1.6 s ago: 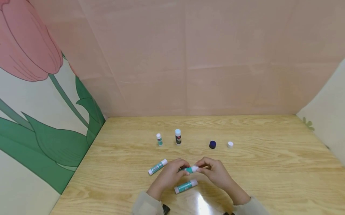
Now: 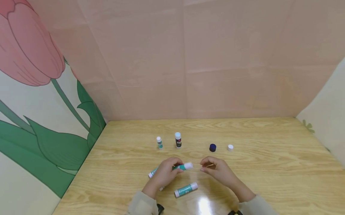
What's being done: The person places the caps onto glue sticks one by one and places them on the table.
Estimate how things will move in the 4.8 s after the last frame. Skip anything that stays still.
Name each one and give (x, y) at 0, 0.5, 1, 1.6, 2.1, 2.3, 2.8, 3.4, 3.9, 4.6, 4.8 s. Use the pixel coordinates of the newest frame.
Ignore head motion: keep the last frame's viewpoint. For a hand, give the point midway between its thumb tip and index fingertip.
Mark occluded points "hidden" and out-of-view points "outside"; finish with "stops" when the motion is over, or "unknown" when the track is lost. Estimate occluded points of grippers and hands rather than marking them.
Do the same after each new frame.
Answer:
teal glue stick with white cap: (182, 167) (178, 166) (174, 164) (169, 162) (164, 161) (162, 161) (157, 162) (153, 163) (150, 165) (149, 168) (149, 168)
left hand: (193, 167) (188, 166) (185, 165) (179, 162) (175, 162) (173, 162) (169, 162) (164, 163) (161, 165) (159, 168) (159, 168)
right hand: (209, 167) (214, 164) (219, 163) (224, 160) (227, 159) (228, 158) (230, 156) (233, 155) (236, 153) (238, 152) (238, 151)

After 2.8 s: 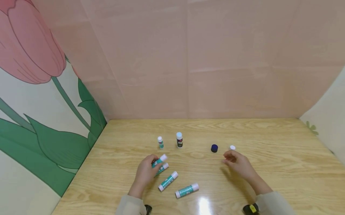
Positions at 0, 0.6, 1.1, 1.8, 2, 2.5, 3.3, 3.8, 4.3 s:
teal glue stick with white cap: (158, 162) (154, 163) (151, 165) (150, 168) stops
left hand: (170, 162) (165, 163) (161, 165) (160, 168) (160, 169) (160, 169) (161, 167) (162, 164) (164, 161)
right hand: (232, 158) (235, 156) (238, 154) (240, 153) (240, 152) (242, 151) (241, 149) (239, 148) (238, 149)

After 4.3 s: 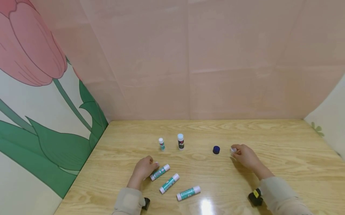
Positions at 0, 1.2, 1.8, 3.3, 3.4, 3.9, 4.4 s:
small white cap: (233, 150) (229, 159) (224, 158) (219, 160) stops
left hand: (165, 163) (167, 154) (168, 152) (169, 147) (169, 147) (170, 145) (172, 145)
right hand: (240, 150) (237, 158) (234, 158) (229, 160) stops

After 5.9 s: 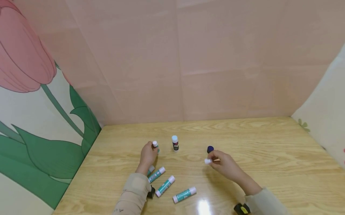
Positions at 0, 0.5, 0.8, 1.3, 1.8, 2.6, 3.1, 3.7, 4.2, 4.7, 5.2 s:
small teal glue stick: (156, 147) (155, 147) (156, 148) (156, 148) (160, 148) (165, 151) (169, 153) (172, 156) (173, 158) (175, 159) (177, 161)
small white cap: (207, 161) (205, 161) (205, 161) (204, 163) (203, 162) (202, 161) (201, 161) (200, 161) stops
left hand: (166, 147) (166, 147) (166, 148) (166, 149) (170, 149) (176, 151) (181, 153) (182, 156) (184, 158) (186, 159) (188, 162)
right hand: (217, 162) (214, 162) (214, 163) (214, 164) (213, 163) (211, 162) stops

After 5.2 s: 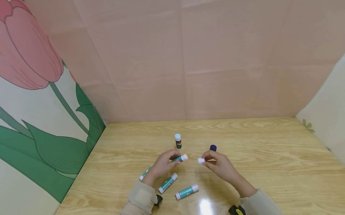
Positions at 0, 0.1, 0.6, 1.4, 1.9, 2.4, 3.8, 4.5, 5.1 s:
small teal glue stick: (180, 159) (180, 159) (182, 160) (183, 162) (185, 163) (186, 164) (188, 166) stops
small white cap: (201, 161) (201, 160) (201, 161) (199, 162) (198, 162) (198, 162) (197, 165) stops
left hand: (191, 160) (191, 160) (193, 160) (195, 163) (196, 163) (197, 164) (199, 167) stops
right hand: (211, 161) (211, 161) (211, 162) (209, 163) (209, 163) (208, 163) (207, 165) stops

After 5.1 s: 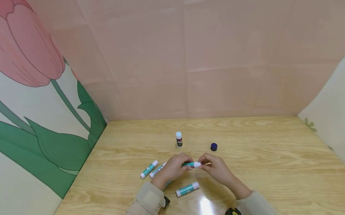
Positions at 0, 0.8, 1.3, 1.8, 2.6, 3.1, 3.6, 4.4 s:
right hand: (207, 165) (208, 166) (212, 164) (216, 161) (222, 157) (224, 156) (225, 153) (225, 149)

